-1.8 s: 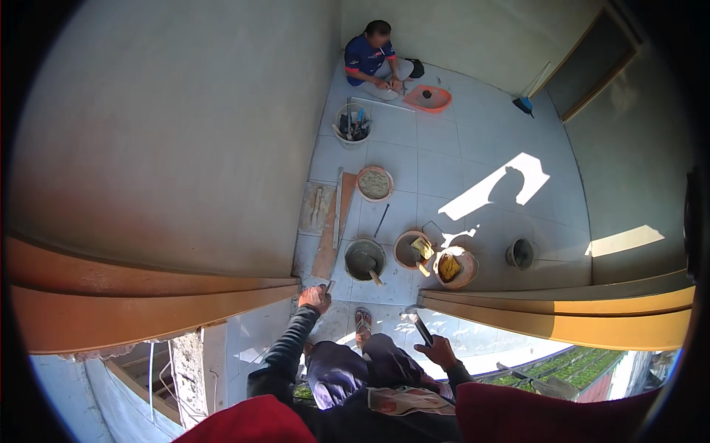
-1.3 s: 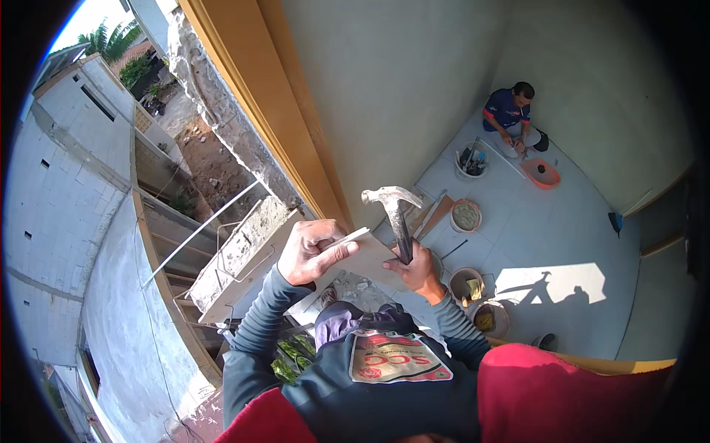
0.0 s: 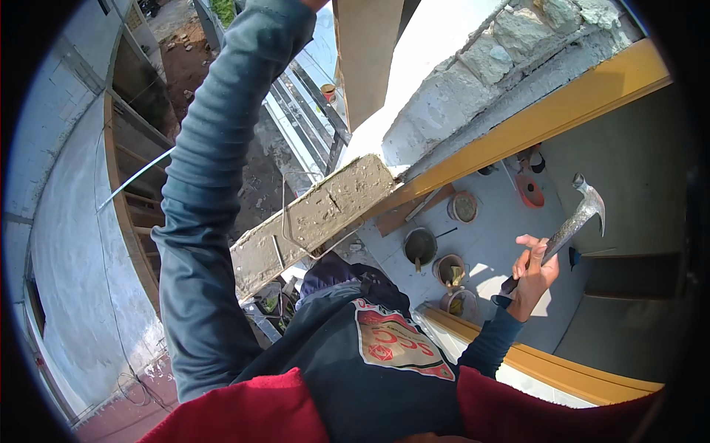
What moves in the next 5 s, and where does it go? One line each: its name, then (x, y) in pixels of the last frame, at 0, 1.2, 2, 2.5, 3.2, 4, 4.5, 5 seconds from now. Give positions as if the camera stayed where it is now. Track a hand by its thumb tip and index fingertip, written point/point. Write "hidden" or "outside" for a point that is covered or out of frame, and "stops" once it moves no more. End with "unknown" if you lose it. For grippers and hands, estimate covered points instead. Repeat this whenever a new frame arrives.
thin light-brown wooden board: (366, 50) outside outside (457, 20) (458, 24) (462, 28) (477, 12) (477, 16)
small metal nail: hidden hidden hidden hidden hidden (443, 54) outside outside
right hand: (545, 240)/(535, 245) (542, 247)/(534, 258) (621, 73)/(629, 85) unknown

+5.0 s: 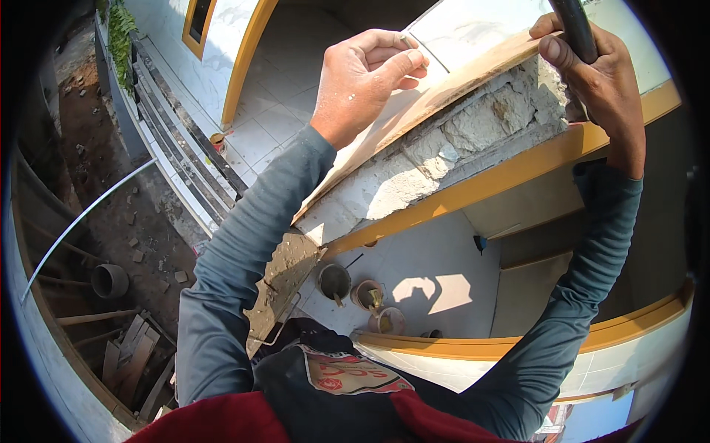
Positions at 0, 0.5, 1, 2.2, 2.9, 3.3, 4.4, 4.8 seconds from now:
claw hammer with black handle: (574, 24) (579, 11) (541, 3) (337, 87) (337, 72) (363, 44) (358, 75) (381, 15)
thin light-brown wooden board: (427, 105) (409, 124) (413, 124) (401, 145) (401, 146) (401, 147) (404, 150) (405, 152)
small metal nail: (408, 40) (353, 143) (356, 140) (359, 135) (359, 137) (362, 135) (365, 141) (367, 141)
left hand: (421, 60)/(415, 53) (349, 143)/(350, 140) (351, 144)/(355, 142) (361, 149)/(366, 145) (362, 147)/(366, 144) (365, 148)/(368, 147) (369, 147)/(371, 148) (371, 150)/(373, 150)
right hand: (538, 50)/(540, 38) (549, 33)/(550, 30) (543, 79)/(539, 30) (386, 83)/(343, 62) (387, 85)/(358, 63) (395, 81)/(358, 58) (406, 67)/(386, 45) (409, 47)/(383, 32)

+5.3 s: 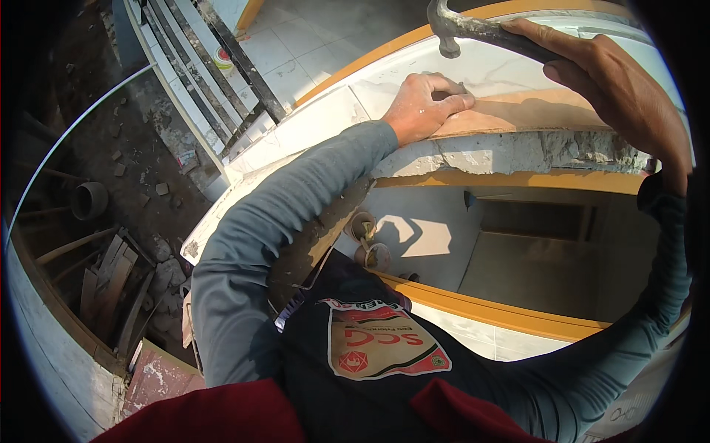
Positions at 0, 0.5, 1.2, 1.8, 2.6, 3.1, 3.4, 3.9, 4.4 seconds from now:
claw hammer with black handle: (501, 38) (511, 8) (504, 39) (508, 45) outside (500, 6) (506, 7) (507, 54) (547, 5)
left hand: (474, 101)/(464, 100) (470, 100)/(463, 102) (463, 95)/(459, 98) (461, 97)/(454, 98) (465, 98)/(456, 98) (465, 98)/(452, 100) (463, 98)/(452, 101) (464, 98)/(453, 102) (460, 102)/(455, 102)
right hand: (550, 76)/(536, 39) (563, 62)/(537, 17) (553, 65)/(532, 41) (552, 61)/(533, 25) (559, 59)/(537, 18) (549, 52)/(525, 16) (551, 56)/(526, 15) (551, 73)/(526, 38) (561, 38)/outside

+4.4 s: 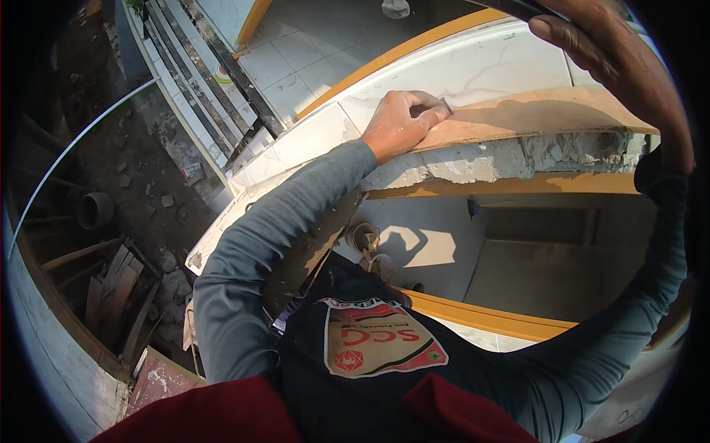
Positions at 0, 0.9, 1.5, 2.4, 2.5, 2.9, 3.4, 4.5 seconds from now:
claw hammer with black handle: (513, 7) (473, 64) (472, 50) (537, 13) hidden hidden hidden (480, 189)
thin light-brown wooden board: (483, 121) (473, 120) (476, 120) (476, 120) (484, 118) (491, 90) (458, 84) (417, 30)
left hand: (444, 114)/(441, 114) (409, 114)/(408, 96) (409, 118)/(411, 99) (412, 115)/(412, 101) (419, 115)/(418, 104) (431, 144)/(420, 113) (417, 160)/(407, 108) (404, 158)/(369, 76)
right hand: (529, 39)/outside (514, 68)/(494, 38) (530, 52)/(502, 20) (562, 39)/(537, 5) (604, 51)/(584, 13) (658, 134)/(661, 101) (652, 181)/(664, 151) (467, 207)/(459, 207)

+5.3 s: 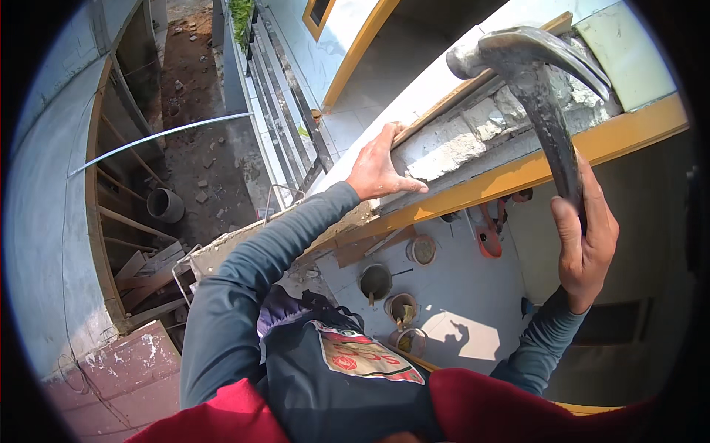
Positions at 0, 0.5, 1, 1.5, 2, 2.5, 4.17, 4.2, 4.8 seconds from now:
claw hammer with black handle: (549, 127) (402, 30) (400, 45) (413, 37) (421, 37) (435, 30) hidden hidden (573, 279)
thin light-brown wooden board: (449, 102) (445, 120) (446, 129) (454, 132) (450, 133) (450, 136) (451, 92) (450, 90) (452, 71)
left hand: (424, 190)/(400, 125) (421, 186)/(413, 136) (423, 186)/(416, 137) (424, 187)/(417, 139) (425, 187)/(416, 139) (425, 193)/(418, 139) (417, 175)/(406, 129) (414, 167)/(405, 126) (375, 127)/(375, 110)
right hand: (558, 199)/(569, 154) (440, 38)/(403, 27) (444, 50)/(418, 38) (453, 44)/(432, 36) (457, 47)/(450, 38) (467, 38)/(446, 25) unknown

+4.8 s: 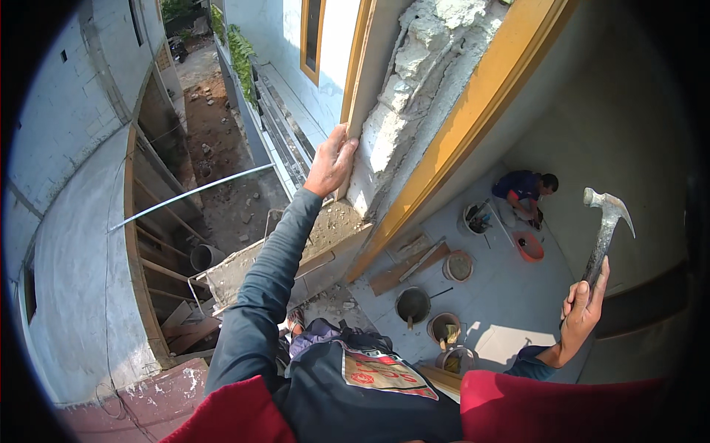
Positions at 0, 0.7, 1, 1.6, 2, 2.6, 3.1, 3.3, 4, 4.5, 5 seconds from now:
claw hammer with black handle: (600, 249) (485, 312) (457, 325) (447, 328) (444, 327) (435, 323) (456, 302) (469, 298) (456, 282) (454, 259) (410, 256)
thin light-brown wooden board: (368, 66) (377, 78) (375, 113) (365, 130) (358, 131) (358, 131) (365, 114) stops
left hand: (357, 141)/(357, 127) (346, 136)/(344, 125) (342, 140)/(342, 133) (337, 152)/(332, 143) (329, 157)/(326, 147) (331, 168)/(329, 152) (337, 180)/(353, 158) (350, 187)/(375, 168) (350, 176)/(382, 148) (335, 168)/(358, 143) (283, 223)/(292, 207)
right hand: (587, 282)/(604, 260) (477, 321)/(487, 310) (452, 333)/(460, 323) (444, 335)/(450, 325) (441, 335)/(446, 324) (434, 335)/(439, 321) (458, 322)/(463, 301) (469, 321)/(477, 296) (454, 306)/(469, 278) (445, 282)/(466, 253) (412, 277)/(414, 267)

